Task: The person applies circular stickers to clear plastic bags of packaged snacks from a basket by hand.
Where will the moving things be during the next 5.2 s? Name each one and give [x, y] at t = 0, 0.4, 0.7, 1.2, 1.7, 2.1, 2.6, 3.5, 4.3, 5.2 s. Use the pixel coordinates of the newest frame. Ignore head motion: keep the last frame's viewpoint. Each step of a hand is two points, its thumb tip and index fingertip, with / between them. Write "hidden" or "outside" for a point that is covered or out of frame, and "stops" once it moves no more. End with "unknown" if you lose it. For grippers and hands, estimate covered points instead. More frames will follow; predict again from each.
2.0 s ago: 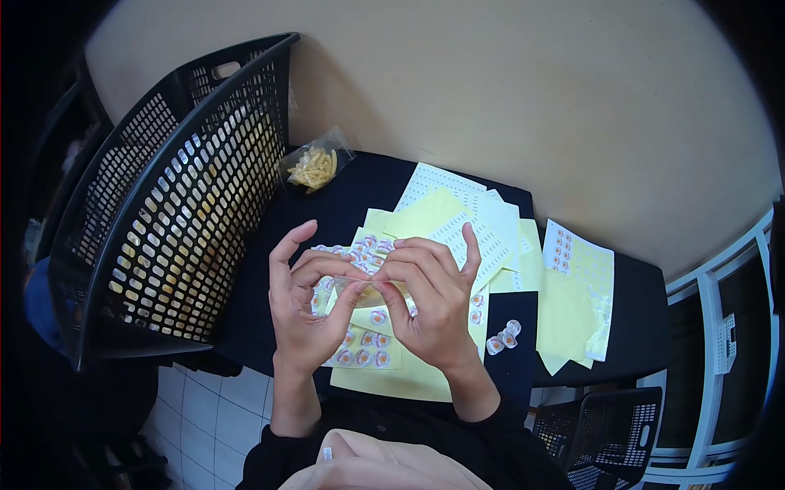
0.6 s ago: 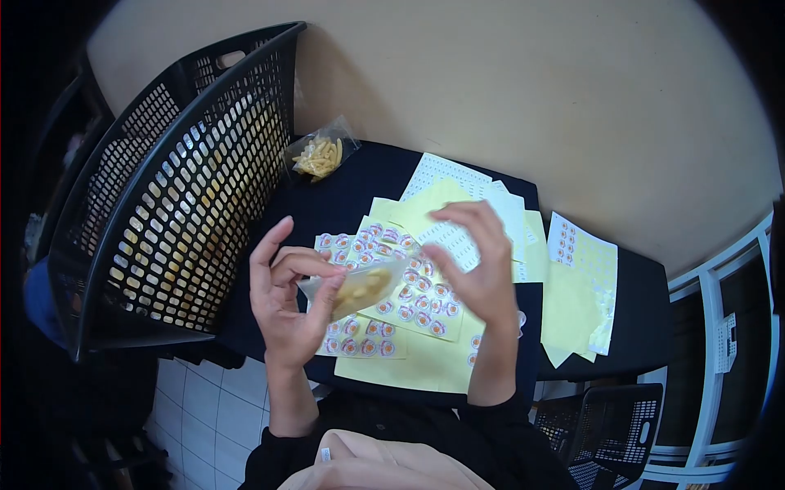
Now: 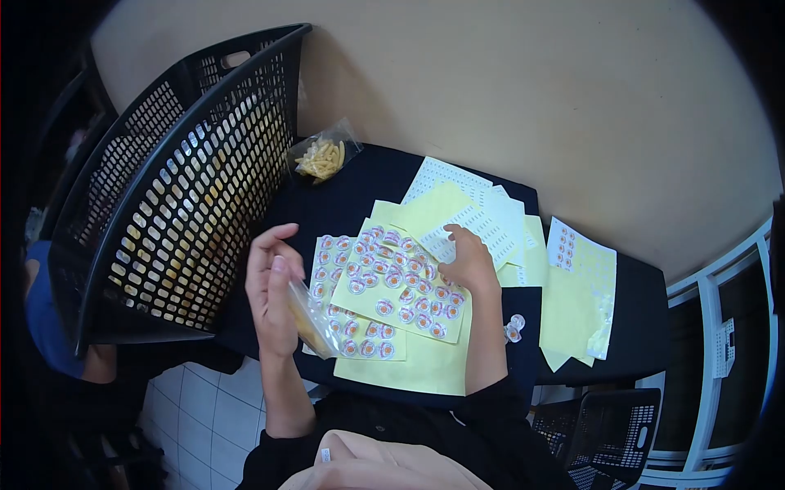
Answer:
clear zip bag of yellow snack sticks: [312, 321] [338, 324] [344, 325] [341, 333] [358, 337] [300, 282] [289, 359] [360, 285] [384, 287] [384, 287]
yellow sheet of small white labels: [454, 224] [442, 213] [407, 214] [376, 242] [409, 241] [410, 238] [362, 279] [420, 234] stops
small white rectangular label: hidden hidden hidden hidden hidden [383, 274] [484, 176] [466, 169] [384, 248] [363, 263]
left hand: [278, 258]/[291, 229] [321, 253]/[360, 250] [263, 258]/[349, 232] [341, 263]/[341, 239] [389, 293]/[385, 276] [382, 295]/[378, 275] [300, 306]/[302, 290] [339, 266]/[295, 211] [373, 269]/[376, 246] [359, 268]/[364, 269]
right hand: [445, 267]/[449, 232] [480, 233]/[477, 221] [488, 254]/[485, 255] [457, 276]/[438, 266] [398, 283]/[388, 260] [396, 285]/[394, 274] [432, 253]/[484, 183] [402, 261]/[469, 183] [395, 254]/[398, 253] [378, 270]/[399, 245]

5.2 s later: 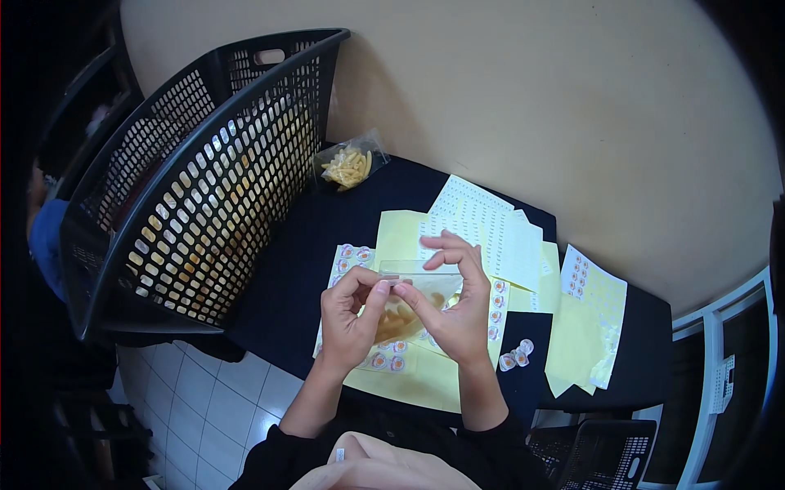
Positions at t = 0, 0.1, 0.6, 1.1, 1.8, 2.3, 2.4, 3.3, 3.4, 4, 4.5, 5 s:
clear zip bag of yellow snack sticks: [408, 306] [406, 307] [360, 282] [334, 283] [298, 298] [310, 305] [312, 306] [448, 272] [442, 269] [439, 273] [432, 278] [437, 289]
round sticker with orange logo: hidden hidden hidden hidden [481, 318] [478, 315] [478, 316] [520, 258] [523, 258] [439, 300] [422, 305] [428, 317]
small white rectangular label: [390, 281] [386, 282] [316, 256] hidden hidden hidden hidden [423, 215] [417, 212] [425, 227] [410, 235] [416, 244]
left hand: [385, 285]/[390, 286] [383, 283]/[385, 287] [314, 254]/[319, 260] [278, 234]/[296, 230] [279, 233]/[288, 232] [291, 235]/[298, 238] [292, 236]/[298, 238] [416, 295]/[415, 243] [431, 311]/[423, 256] [432, 318]/[424, 273] [425, 315]/[418, 282] [427, 328]/[422, 293]
right hand: [404, 288]/[427, 266] [405, 293]/[426, 262] [579, 291]/[606, 269] [519, 334]/[527, 319] [480, 319]/[484, 316] [478, 320]/[479, 319] [479, 320]/[480, 319] [444, 321]/[514, 274] [451, 314]/[519, 273] [455, 301]/[460, 295] [441, 302]/[455, 285] [441, 298]/[459, 264]

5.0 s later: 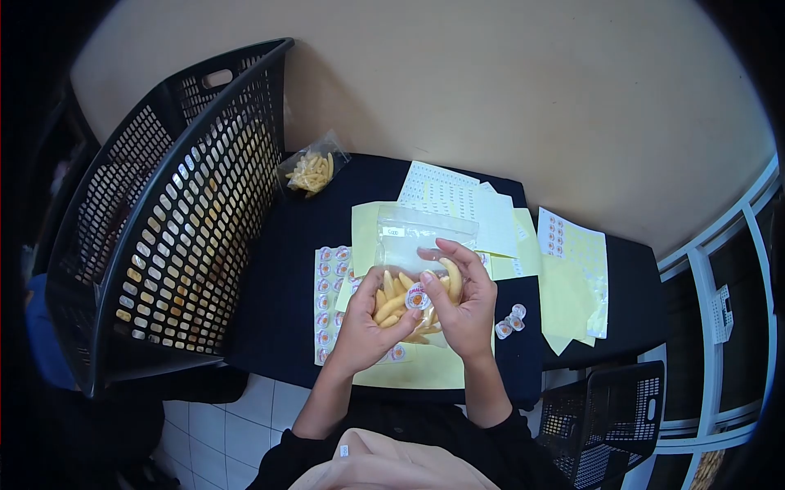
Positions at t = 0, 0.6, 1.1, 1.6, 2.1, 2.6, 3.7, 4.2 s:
clear zip bag of yellow snack sticks: [421, 269] [444, 277] [618, 327] hidden hidden hidden hidden hidden
clear zip bag of yellow snack sticks: [313, 168] [313, 168] [313, 168] [318, 167] [362, 153] [418, 213] [390, 255] [389, 271]
round sticker with orange logo: [418, 298] [438, 301] [619, 333] hidden hidden hidden hidden hidden
small white rectangular label: [392, 230] [413, 233] hidden hidden hidden hidden hidden hidden
left hand: [419, 309]/[408, 277] [433, 312]/[428, 274] [450, 279]/[444, 233] [314, 190]/[308, 176] [339, 194]/[333, 178] [390, 279]/[351, 219] [381, 268]/[370, 240] [382, 261]/[377, 247]
right hand: [426, 277]/[437, 242] [447, 306]/[468, 243] [617, 343]/[642, 332] [609, 420]/[601, 430] [678, 339]/[687, 336] [409, 275]/[448, 192] [409, 272]/[416, 218] [412, 267]/[416, 241]

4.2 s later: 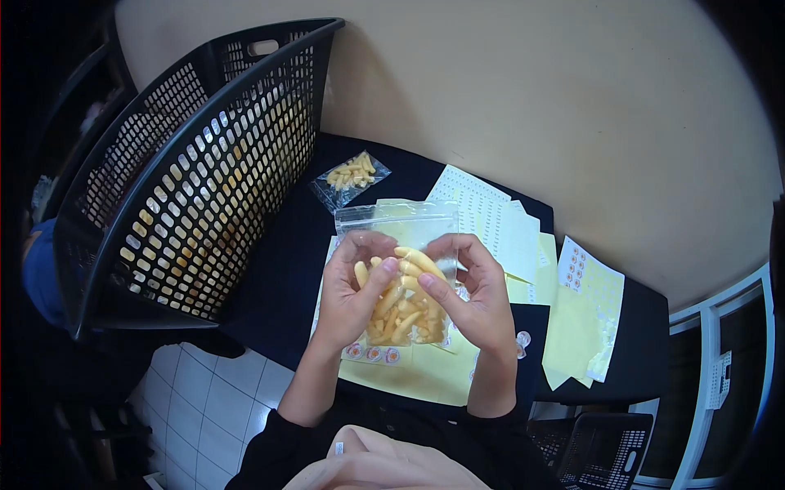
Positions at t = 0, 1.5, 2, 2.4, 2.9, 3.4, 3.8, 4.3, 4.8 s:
clear zip bag of yellow snack sticks: [399, 276] [423, 304] [414, 303] [399, 299] [400, 301] [407, 302] [407, 309] [427, 314] [457, 315]
left hand: [394, 264]/[391, 248] [405, 275]/[401, 271] [410, 276]/[382, 244] [397, 276]/[362, 248] [396, 278]/[360, 248] [405, 281]/[366, 237] [405, 285]/[363, 235] [408, 283]/[362, 225] [405, 282]/[387, 236]
right hand: [423, 277]/[433, 250] [431, 273]/[437, 268] [423, 276]/[429, 270] [423, 278]/[430, 267] [423, 276]/[430, 273] [417, 283]/[439, 259] [424, 286]/[444, 262] [454, 283]/[468, 243] [473, 286]/[496, 243]

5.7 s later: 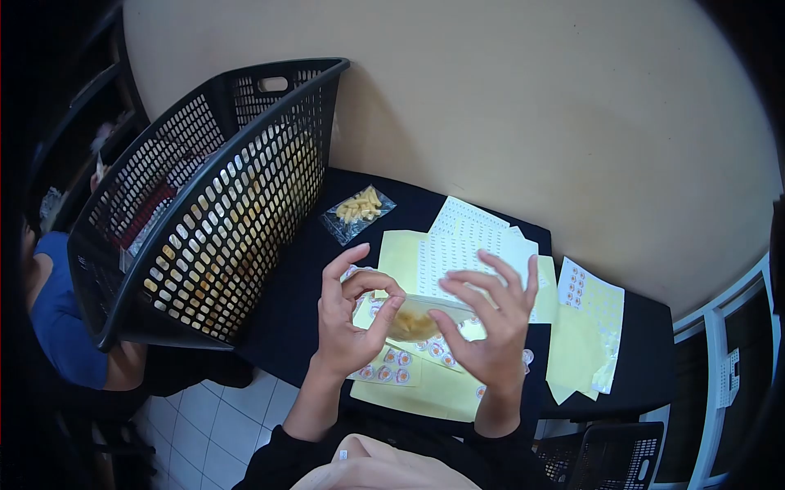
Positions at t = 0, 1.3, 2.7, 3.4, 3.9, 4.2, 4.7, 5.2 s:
clear zip bag of yellow snack sticks: [415, 318] [407, 310] [348, 333] [370, 383] [379, 392] [332, 397] [317, 334] [344, 320]
yellow sheet of small white labels: [438, 263] [438, 263] [427, 235] [430, 295] [429, 305] [420, 323] [480, 195] [460, 241]
small white rectangular label: hidden hidden hidden hidden [429, 295] [518, 222] [549, 236] [554, 244]
left hand: [396, 298]/[361, 246] [410, 298]/[365, 238] [325, 274]/[357, 273] [376, 321]/[387, 299] [388, 340]/[400, 314] [339, 337]/[357, 317] [280, 303]/[292, 249] [319, 305]/[297, 248]
right hand: [448, 304]/[452, 284] [424, 299]/[427, 298] [492, 257]/[490, 256] [451, 291]/[456, 268] [441, 301]/[446, 288] [493, 271]/[524, 226] [511, 250]/[545, 236] [505, 254]/[553, 246]

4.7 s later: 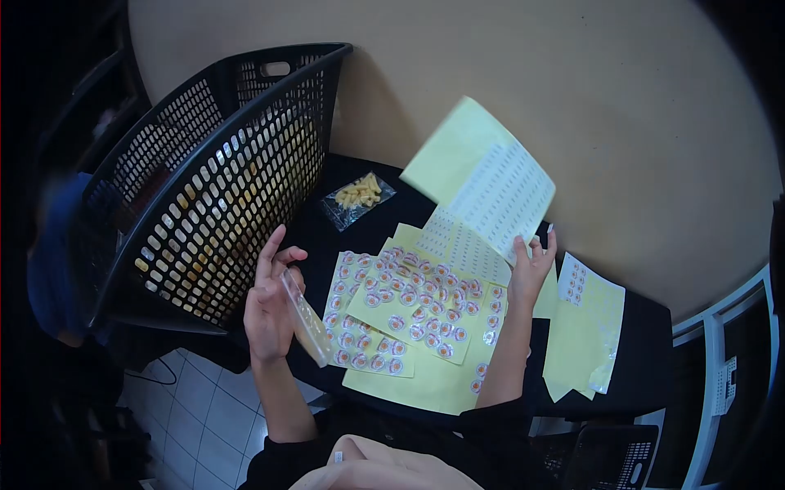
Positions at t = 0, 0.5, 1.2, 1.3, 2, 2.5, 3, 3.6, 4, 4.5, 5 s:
clear zip bag of yellow snack sticks: [307, 318] [335, 305] [403, 294] [399, 294] [406, 296] [416, 286] [356, 280] [313, 280] [305, 297] [302, 317] [314, 311]
yellow sheet of small white labels: [481, 181] [459, 228] stops
small white rectangular label: [551, 228] [556, 237] [489, 204] [476, 213] [390, 270] [391, 275] hidden hidden hidden hidden hidden
left hand: [270, 285]/[285, 231] [309, 288]/[290, 229] [379, 275]/[385, 259] [381, 274]/[386, 258] [397, 287]/[399, 263] [388, 295]/[397, 272] [322, 267]/[327, 263] [258, 260]/[274, 251] [250, 264]/[264, 249] [259, 269]/[270, 254] [270, 266]/[284, 256]
right hand: [511, 240]/[547, 228] [505, 245]/[555, 239] [431, 269]/[476, 215] [438, 264]/[465, 229] [397, 275]/[401, 277] [394, 283]/[405, 280] [489, 249]/[492, 250] [450, 294]/[452, 283] [440, 287]/[441, 279] [417, 295]/[416, 291] [414, 304]/[417, 299]

